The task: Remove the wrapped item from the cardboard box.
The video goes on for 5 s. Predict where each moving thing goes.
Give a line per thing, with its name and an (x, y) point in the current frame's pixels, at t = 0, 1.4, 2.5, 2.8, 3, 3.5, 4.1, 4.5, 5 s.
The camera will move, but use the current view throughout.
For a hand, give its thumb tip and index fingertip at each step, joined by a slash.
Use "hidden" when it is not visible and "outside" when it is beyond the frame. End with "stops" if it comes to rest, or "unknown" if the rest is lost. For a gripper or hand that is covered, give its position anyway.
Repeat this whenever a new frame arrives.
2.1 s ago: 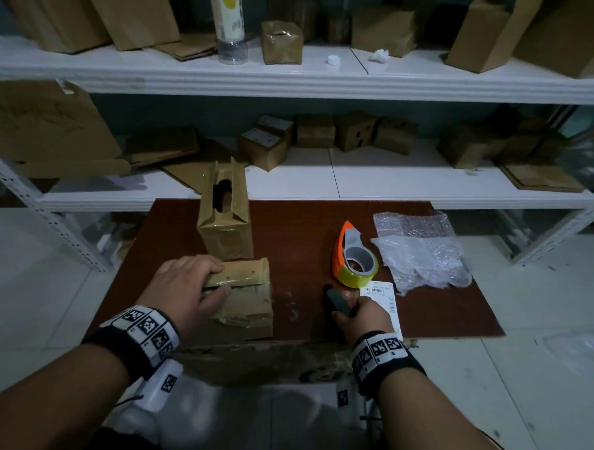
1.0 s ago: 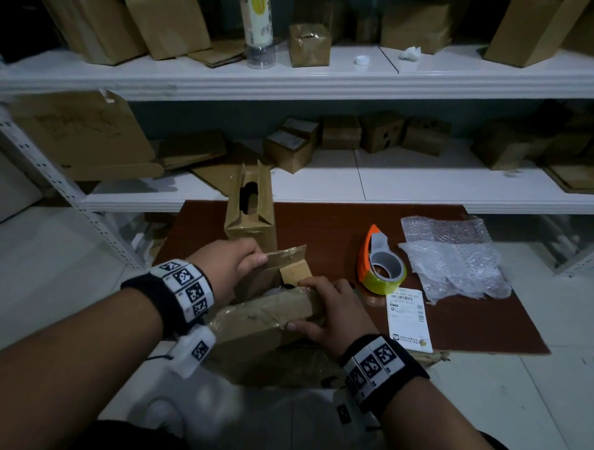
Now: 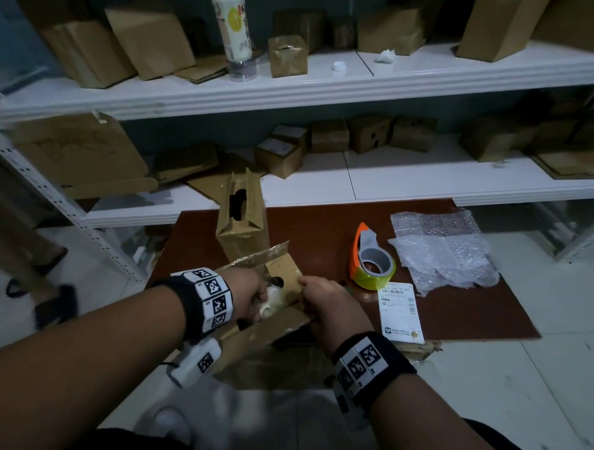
cardboard box with old shiny tape: (265, 304) (245, 262) (260, 280) (261, 280) (262, 284) (254, 298) (155, 214) (191, 225) (183, 226)
round white item in plastic wrap: (271, 301) (323, 273) (351, 271) (349, 270) (347, 270) (350, 269) (337, 261) (341, 263) (322, 256)
left hand: (261, 317)/(267, 303) (295, 291)/(286, 280) (233, 275)/(238, 243) (237, 267)/(230, 221) (240, 275)/(250, 256) (236, 328)/(241, 274) (159, 215)/(118, 204) (204, 220)/(170, 216) (240, 244)/(219, 213)
right hand: (307, 313)/(296, 302) (339, 271)/(337, 268) (365, 264)/(359, 277) (365, 263)/(357, 277) (366, 264)/(360, 277) (362, 266)/(357, 277) (347, 253)/(341, 264) (349, 261)/(344, 270) (332, 277)/(328, 279)

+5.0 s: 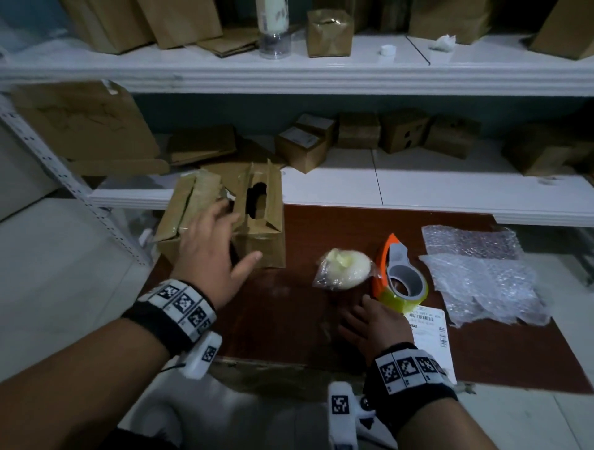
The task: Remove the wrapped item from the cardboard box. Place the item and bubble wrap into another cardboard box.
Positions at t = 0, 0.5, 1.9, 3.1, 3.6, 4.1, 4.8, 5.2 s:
plain cardboard box with notched flaps: (260, 215) (270, 218) (287, 334) (281, 324) (279, 329) (272, 343) (270, 326) (262, 315)
left hand: (258, 251)/(237, 212) (276, 268)/(263, 216) (281, 341)/(299, 286) (242, 288)/(220, 275) (235, 332)/(231, 319) (206, 324)/(222, 337) (196, 309)/(206, 324) (186, 306)/(187, 303)
right hand: (358, 298)/(353, 299) (376, 301)/(368, 299) (326, 314)/(320, 308) (305, 328)/(338, 301) (289, 356)/(326, 314) (289, 371)/(328, 325) (349, 319)/(325, 328) (344, 318)/(333, 314)

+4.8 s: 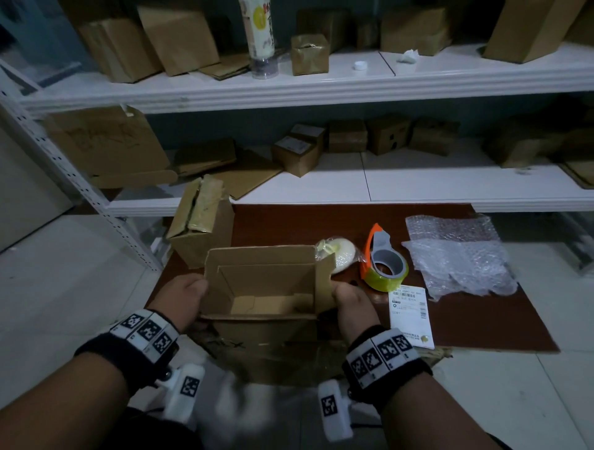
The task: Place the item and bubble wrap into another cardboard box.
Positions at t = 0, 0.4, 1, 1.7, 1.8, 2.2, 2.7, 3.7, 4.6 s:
round white item in plastic wrap: (338, 254) (338, 254) (338, 254) (338, 254) (338, 254) (338, 254) (341, 241) (263, 246) hidden
left hand: (204, 286)/(213, 297) (196, 285)/(196, 284) (193, 281)/(200, 282) (302, 200)/(294, 200) (313, 197)/(303, 200) (332, 216)/(328, 220) (337, 235)/(336, 226) (254, 267)/(259, 251) (371, 274)/(368, 265)
right hand: (330, 287)/(310, 295) (329, 290)/(320, 288) (328, 295)/(321, 282) (370, 268)/(354, 275) (376, 266)/(356, 275) (373, 248)/(352, 250) (374, 242)/(356, 240) (349, 265)/(335, 272) (426, 265)/(408, 269)

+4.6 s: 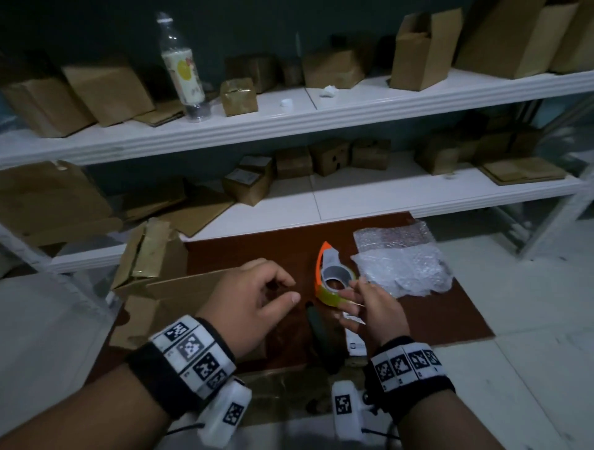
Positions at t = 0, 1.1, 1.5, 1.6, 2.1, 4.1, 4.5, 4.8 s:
plain cardboard box with notched flaps: (181, 311) (181, 311) (181, 311) (181, 311) (181, 311) (226, 323) (208, 303) (208, 303)
bubble wrap sheet: (404, 271) (421, 271) (333, 280) (301, 294) (243, 331) (229, 308) (230, 305) (230, 303)
left hand: (298, 297)/(294, 289) (393, 259)/(389, 253) (312, 286)/(296, 274) (282, 288)/(279, 270) (227, 362)/(232, 317) (240, 297)/(240, 298) (289, 238)/(289, 242) (364, 277)/(364, 272)
right hand: (359, 277)/(345, 283) (430, 279)/(417, 286) (349, 276)/(342, 275) (320, 287)/(314, 283) (249, 318)/(237, 319) (241, 319)/(240, 312) (321, 278)/(325, 259) (430, 280)/(417, 296)

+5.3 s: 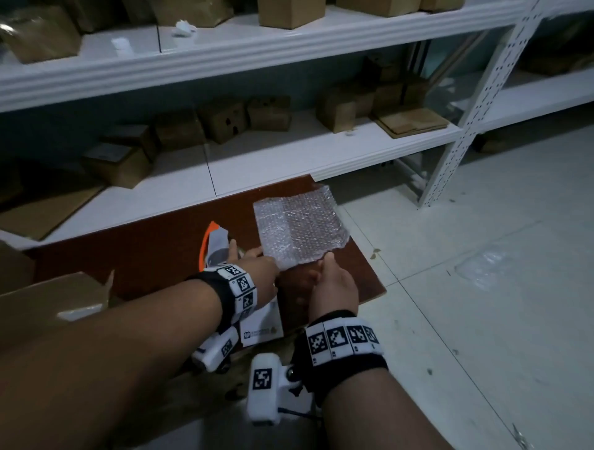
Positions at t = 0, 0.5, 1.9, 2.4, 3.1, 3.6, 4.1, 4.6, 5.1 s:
plain cardboard box with notched flaps: (56, 306) (56, 306) (56, 306) (44, 360) (32, 356) (23, 357) outside outside outside
bubble wrap sheet: (301, 227) (287, 210) outside outside outside (7, 338) outside stops
white shipping label: (263, 322) (263, 322) (263, 322) (263, 322) (263, 322) (263, 322) (263, 322) (235, 323) (240, 306)
left hand: (278, 289)/(276, 280) (225, 257)/(208, 254) outside outside outside (17, 345)/(28, 337) outside outside (1, 423)/outside
right hand: (329, 254)/(310, 270) (314, 240)/(278, 246) outside (24, 389)/(10, 384) (31, 360)/(26, 365) (20, 360)/(21, 359) outside/(23, 306) (174, 322)/(173, 331) (169, 338)/(169, 344)

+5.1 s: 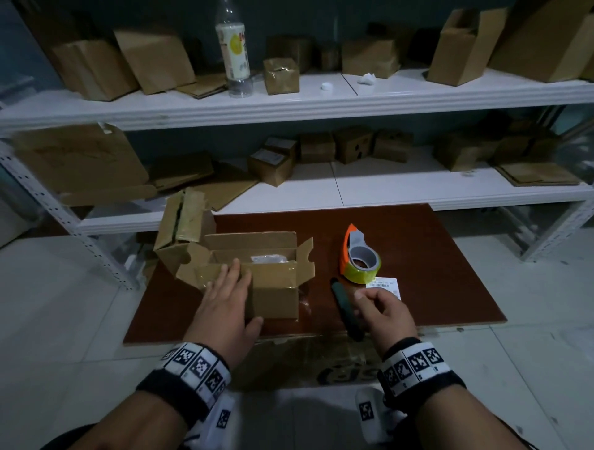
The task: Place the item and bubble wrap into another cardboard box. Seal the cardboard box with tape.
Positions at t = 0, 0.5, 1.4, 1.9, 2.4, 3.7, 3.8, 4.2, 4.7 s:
plain cardboard box with notched flaps: (252, 276) (254, 278) (265, 281) (264, 280) (263, 280) (277, 293) (277, 291) (276, 290) (278, 282)
left hand: (265, 310)/(247, 260) (262, 300)/(257, 264) (249, 300)/(257, 286) (269, 290)/(252, 300) (237, 293)/(214, 255) (280, 277)/(268, 245) (283, 283)/(269, 246) (283, 279)/(267, 245) (285, 271)/(264, 242)
right hand: (356, 293)/(355, 297) (314, 307)/(325, 270) (292, 313)/(299, 272) (282, 322)/(289, 281) (277, 325)/(288, 281) (292, 303)/(295, 269) (289, 307)/(290, 277) (328, 261)/(329, 256) (335, 254)/(358, 233)

